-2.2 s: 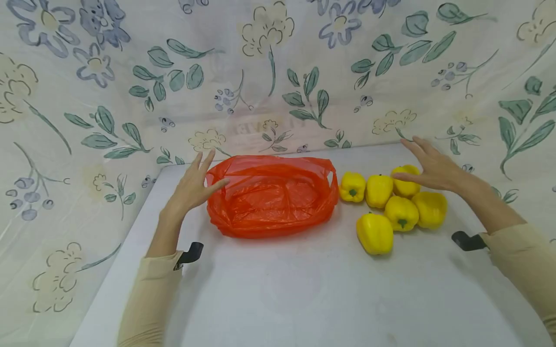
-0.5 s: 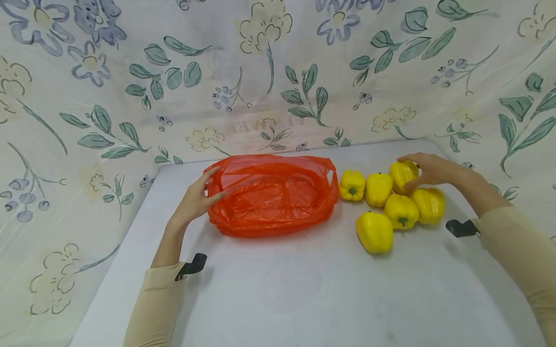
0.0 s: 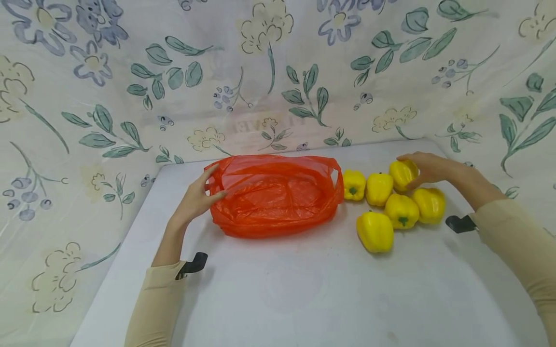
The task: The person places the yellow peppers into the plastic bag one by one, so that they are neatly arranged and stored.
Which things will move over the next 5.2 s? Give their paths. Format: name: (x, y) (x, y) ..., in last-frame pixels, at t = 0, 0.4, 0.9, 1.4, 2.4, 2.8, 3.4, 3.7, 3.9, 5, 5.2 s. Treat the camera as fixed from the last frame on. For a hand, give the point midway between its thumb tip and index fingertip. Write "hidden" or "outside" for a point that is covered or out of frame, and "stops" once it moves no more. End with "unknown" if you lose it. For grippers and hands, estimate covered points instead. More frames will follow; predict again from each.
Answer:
yellow bell pepper: (403, 174) (403, 174) (403, 171) (405, 157) (369, 137) (334, 137) (293, 146) (273, 156) (264, 164) (253, 184) (253, 184)
right hand: (396, 176) (395, 176) (395, 173) (396, 157) (363, 136) (328, 136) (285, 145) (265, 157) (257, 164) (245, 182) (245, 181)

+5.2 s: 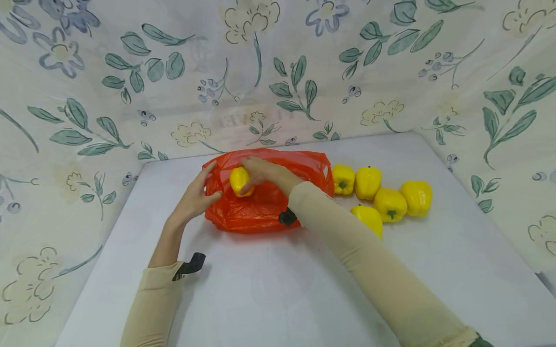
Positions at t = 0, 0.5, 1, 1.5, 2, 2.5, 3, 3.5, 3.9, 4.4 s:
yellow bell pepper: (416, 198) (416, 198) (416, 198) (416, 198) (416, 198) (416, 198) (425, 199) (423, 199) (423, 189) (414, 161)
right hand: (233, 178) (236, 174) (267, 154) (338, 153) (400, 175) (413, 193) (411, 200) (410, 200) (413, 188) (402, 158)

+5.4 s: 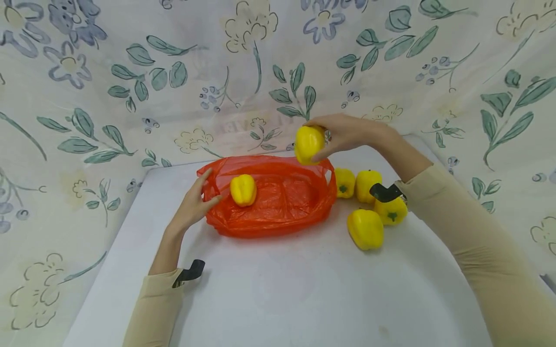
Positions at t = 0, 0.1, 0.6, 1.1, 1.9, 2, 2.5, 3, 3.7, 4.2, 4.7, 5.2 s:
yellow bell pepper: (309, 145) (304, 146) (283, 154) (269, 165) (266, 179) (266, 180) (266, 183) stops
right hand: (301, 146) (296, 147) (274, 155) (261, 165) (257, 178) (258, 179) (257, 182) (262, 177) (286, 162) (343, 181) (378, 193) (387, 203)

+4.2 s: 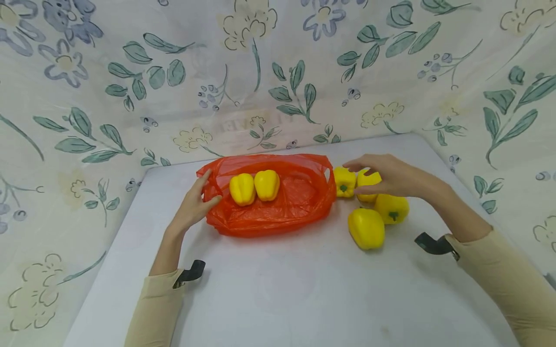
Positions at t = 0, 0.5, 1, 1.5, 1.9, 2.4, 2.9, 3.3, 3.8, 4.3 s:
yellow bell pepper: (392, 208) (392, 208) (392, 206) (392, 207) (394, 205) (403, 186) (386, 160) (352, 151) (314, 155) (296, 164)
right hand: (343, 181) (379, 192) (388, 202) (387, 203) (390, 200) (401, 180) (382, 155) (348, 144) (307, 150) (288, 160)

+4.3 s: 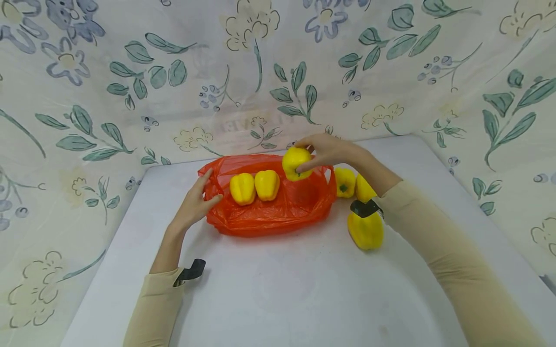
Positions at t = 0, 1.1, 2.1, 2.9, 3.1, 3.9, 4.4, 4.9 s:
yellow bell pepper: (297, 164) (297, 183) (299, 182) (302, 188) stops
right hand: (289, 161) (286, 177) (290, 176) (330, 171) (350, 187) (367, 229) stops

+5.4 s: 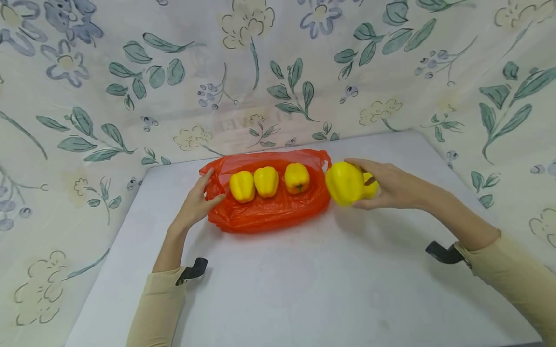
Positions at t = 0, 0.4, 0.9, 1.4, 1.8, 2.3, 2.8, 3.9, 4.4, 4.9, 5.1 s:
yellow bell pepper: (345, 183) (299, 165) (256, 176) (246, 200) (242, 209) stops
right hand: (343, 186) (295, 165) (250, 178) (242, 200) (237, 208) (237, 210) (238, 209) (340, 160) (368, 159) (370, 169) (368, 174)

